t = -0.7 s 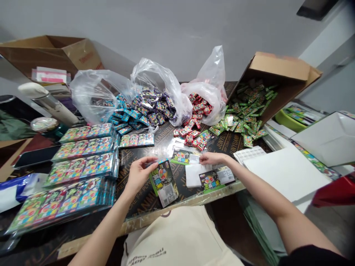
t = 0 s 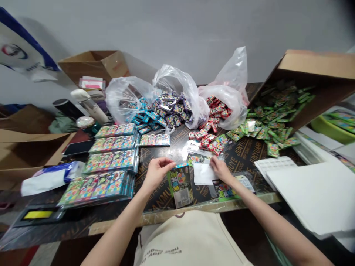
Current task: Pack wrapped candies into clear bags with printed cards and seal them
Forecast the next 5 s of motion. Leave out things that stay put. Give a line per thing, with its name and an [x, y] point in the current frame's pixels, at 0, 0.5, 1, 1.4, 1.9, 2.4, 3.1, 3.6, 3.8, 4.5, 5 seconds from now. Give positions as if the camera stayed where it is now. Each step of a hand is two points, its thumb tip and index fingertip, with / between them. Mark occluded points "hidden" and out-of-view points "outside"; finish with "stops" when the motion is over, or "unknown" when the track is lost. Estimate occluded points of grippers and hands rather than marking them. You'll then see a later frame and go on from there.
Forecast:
filled clear candy bag with printed card: [181, 185] [181, 188] [183, 188] [182, 189] [181, 187] [157, 140] stops
green and black printed card: [198, 159] [198, 159] [198, 159] [198, 159] [198, 159] [198, 159] [194, 159] [193, 158] [194, 155] [170, 178] [174, 185]
left hand: [176, 165]/[175, 165] [180, 169]/[178, 171] [179, 174]/[187, 172] [178, 174]/[179, 174] [182, 175]/[180, 169] [168, 147]/[172, 140] [190, 173]/[191, 165] [198, 193]/[199, 176] [187, 172]/[185, 160] [167, 170]/[182, 171] [177, 177]/[183, 169]
right hand: [210, 162]/[208, 161] [186, 166]/[185, 154] [195, 163]/[193, 156] [179, 167]/[183, 169] [182, 162]/[183, 154] [221, 167]/[221, 161] [195, 159]/[199, 154] [197, 152]/[197, 151] [201, 141]/[199, 141] [180, 157]/[185, 147] [182, 174]/[176, 158]

